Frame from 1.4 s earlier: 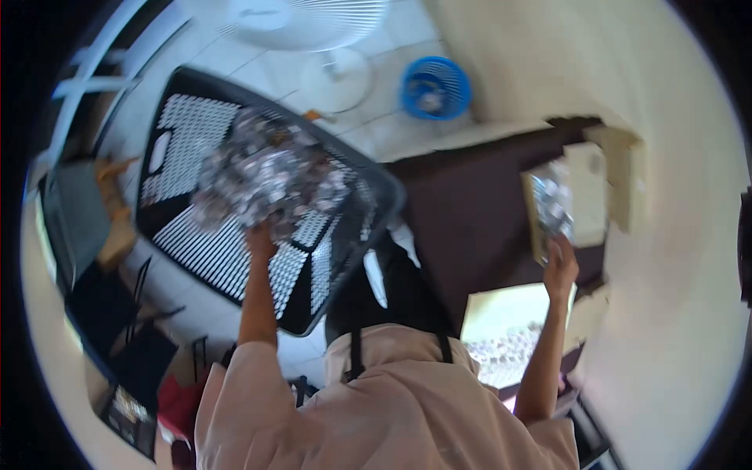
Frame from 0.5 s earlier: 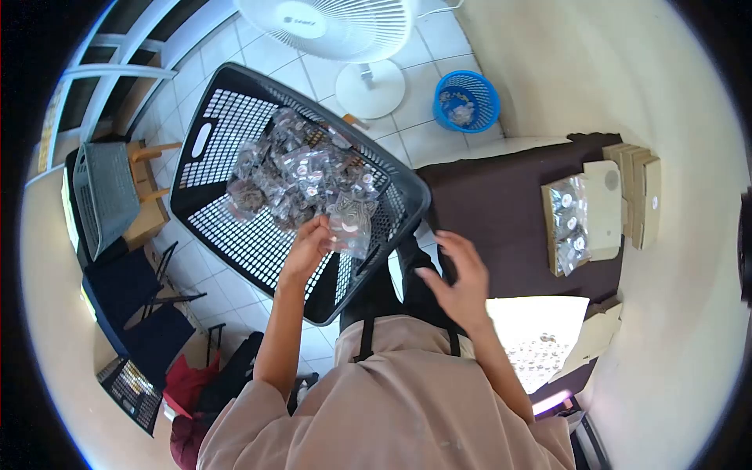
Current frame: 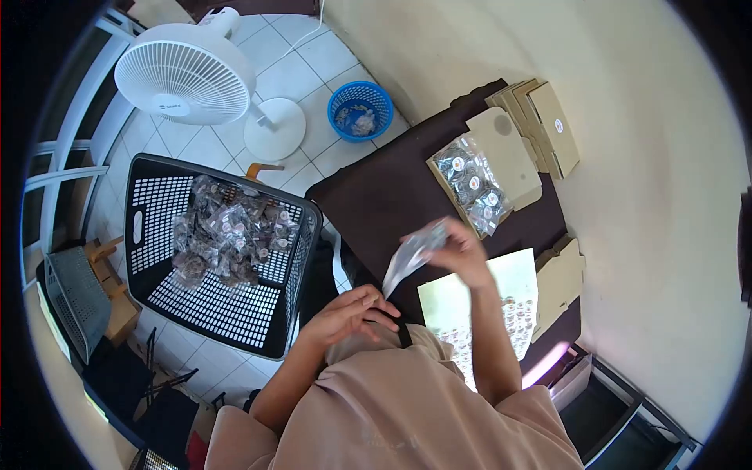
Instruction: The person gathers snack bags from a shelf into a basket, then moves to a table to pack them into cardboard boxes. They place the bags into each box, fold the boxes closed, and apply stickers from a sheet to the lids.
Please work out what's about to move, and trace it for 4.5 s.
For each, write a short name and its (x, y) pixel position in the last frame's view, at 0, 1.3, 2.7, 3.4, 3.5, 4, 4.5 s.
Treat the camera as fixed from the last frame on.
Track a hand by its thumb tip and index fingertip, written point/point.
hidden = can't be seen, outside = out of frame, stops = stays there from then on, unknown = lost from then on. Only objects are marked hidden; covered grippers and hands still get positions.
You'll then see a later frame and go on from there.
clear snack bag: (415, 253) (470, 178) (469, 200) stops
clear snack bag: hidden hidden (225, 265) (438, 221) (464, 192) (446, 162) (427, 163)
left hand: (367, 294)/(379, 304) (234, 284)/(237, 285) (230, 276)/(235, 264) (368, 265)/(371, 255) (335, 249)/(339, 244) (198, 269)/(203, 269) (187, 275)/(184, 275)
right hand: (422, 255)/(424, 238) (474, 174)/(482, 159) (270, 292)/(253, 249) (451, 214)/(458, 191) (474, 183)/(478, 168) (469, 143)/(494, 131) (461, 160)/(484, 148)

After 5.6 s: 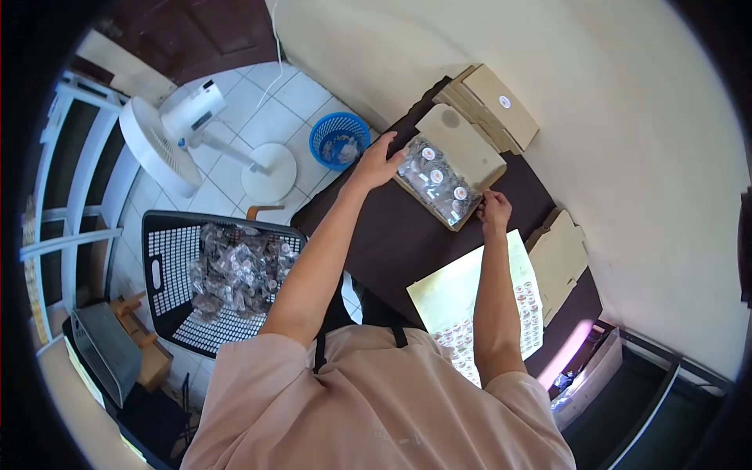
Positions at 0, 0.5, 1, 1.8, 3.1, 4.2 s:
folded cardboard box: (449, 169) (428, 186) (431, 185) (431, 189) (432, 203) (428, 213)
left hand: (403, 148)/(393, 132) (396, 173)/(392, 161) (415, 181)/(410, 169) (398, 154)/(394, 141) (395, 170)/(394, 158) (387, 189)/(387, 182)
right hand: (484, 187)/(486, 191) (470, 183)/(476, 184) (478, 183)/(477, 184) (479, 189)/(480, 194) (476, 206)/(478, 200) (471, 225)/(475, 212)

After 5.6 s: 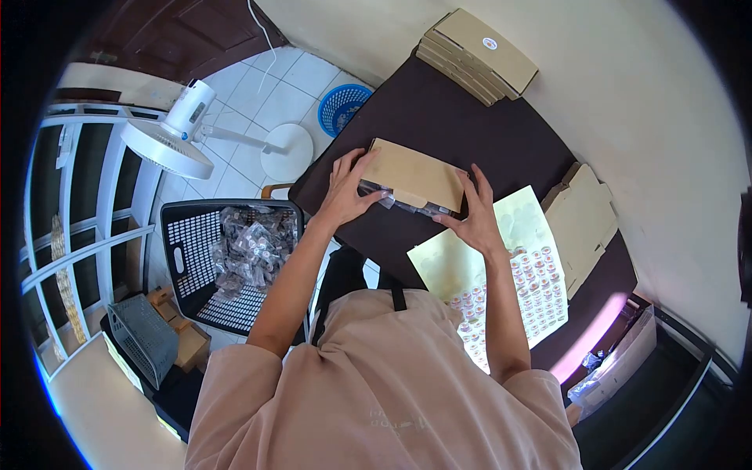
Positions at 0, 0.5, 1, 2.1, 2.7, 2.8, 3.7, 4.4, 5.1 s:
left hand: (378, 193)/(377, 151) (382, 180)/(375, 147) (382, 182)/(369, 147) (384, 193)/(372, 155) (379, 196)/(367, 157) (380, 198)/(367, 159) (390, 198)/(374, 167) (390, 193)/(373, 164) (391, 180)/(380, 150)
right hand: (441, 216)/(460, 171) (443, 205)/(446, 170) (416, 194)/(420, 168) (410, 203)/(407, 181) (411, 202)/(407, 183) (412, 202)/(407, 183) (421, 204)/(410, 187) (416, 202)/(409, 187) (410, 208)/(410, 193)

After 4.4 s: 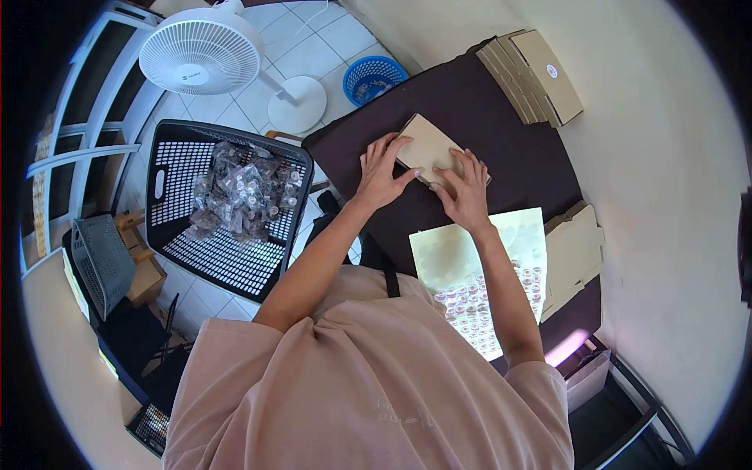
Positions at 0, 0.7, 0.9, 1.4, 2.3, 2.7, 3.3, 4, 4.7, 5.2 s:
folded cardboard box: (436, 153) (451, 163) (449, 166) (446, 167) (444, 165) stops
round sticker: hidden hidden hidden (441, 303) (447, 299) (460, 216) (444, 166) (443, 165) (444, 165) (498, 97)
left hand: (417, 171)/(410, 138) (423, 159)/(423, 127) (448, 175)/(459, 152) (454, 186)/(462, 151) (457, 195)/(459, 149) (448, 189)/(456, 152) (432, 183)/(445, 156) (432, 186)/(444, 168) (434, 184)/(449, 161) (425, 182)/(432, 175)
right hand: (438, 188)/(438, 172) (431, 192)/(436, 178) (460, 213)/(466, 205) (444, 301)/(443, 306) (444, 297)/(445, 304) (466, 220)/(467, 219) (449, 164)/(453, 162) (449, 164)/(459, 169) (452, 168)/(461, 170) (466, 169)/(470, 170)

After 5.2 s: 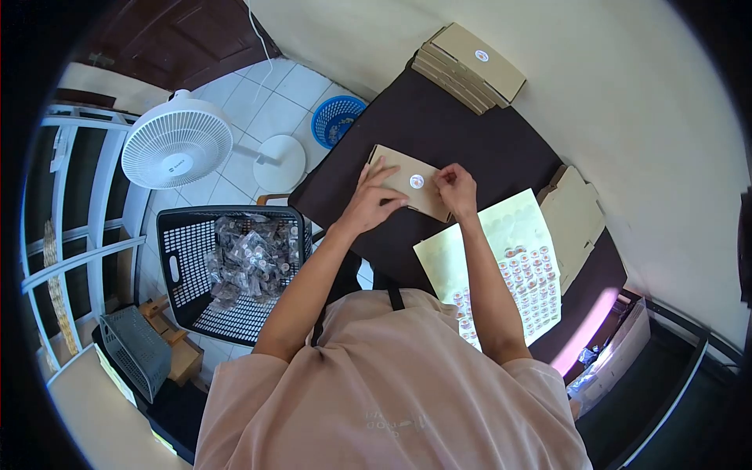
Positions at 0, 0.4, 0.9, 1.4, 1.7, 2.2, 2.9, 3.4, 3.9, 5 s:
folded cardboard box: (410, 183) (412, 182) (435, 131) (439, 103) stops
sticker sheet: (493, 266) (493, 266) (493, 266) (493, 266) (493, 266) (493, 266) (499, 287) (502, 297) (493, 299) (493, 299)
flat cardboard box blank: (572, 221) (572, 221) (572, 221) (572, 221) (572, 221) (572, 221) (567, 224) (582, 231) (592, 200) (408, 208)
stack of flat cardboard blanks: hidden hidden hidden hidden hidden hidden (541, 212) (541, 212) (541, 212) (556, 219)
left hand: (401, 204)/(405, 195) (385, 183)/(369, 169) (414, 132)/(395, 119) (412, 101)/(394, 75) (447, 45)/(426, 26) (444, 41)/(426, 14) (458, 261)/(452, 250) (456, 271)/(446, 271) (513, 208)/(506, 186) (373, 207)/(374, 197)
right hand: (436, 178)/(441, 178) (440, 190)/(455, 192) (453, 155)/(478, 149) (469, 121)/(492, 125) (504, 87)/(524, 85) (543, 118)/(559, 119) (578, 270)/(580, 271) (613, 265)/(616, 266) (637, 258)/(639, 259) (567, 259)/(567, 260)

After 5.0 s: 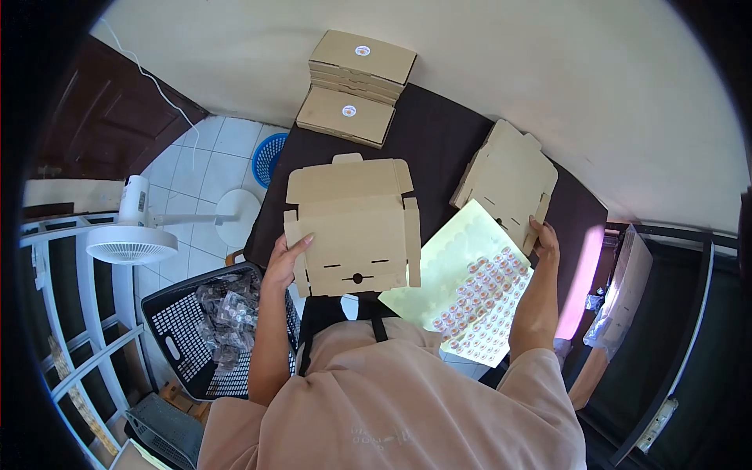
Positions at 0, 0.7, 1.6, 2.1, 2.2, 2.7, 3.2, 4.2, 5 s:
sticker sheet: (464, 284) (464, 284) (491, 262) (521, 211) (517, 213) (505, 231) stops
flat cardboard box blank: (351, 226) (341, 235) (337, 228) (335, 224) (334, 225) (326, 221) (322, 212) stops
stack of flat cardboard blanks: (508, 182) (481, 151) (457, 155) stops
left hand: (310, 238)/(311, 228) (298, 251)/(298, 242) unknown
right hand: (532, 217)/(534, 218) (518, 191)/(521, 183) (551, 250)/(551, 241) (476, 191)/(482, 190) (467, 203)/(470, 202) (378, 263)/(381, 235) (379, 267)/(377, 254) (367, 250)/(364, 243) (363, 248)/(363, 243)

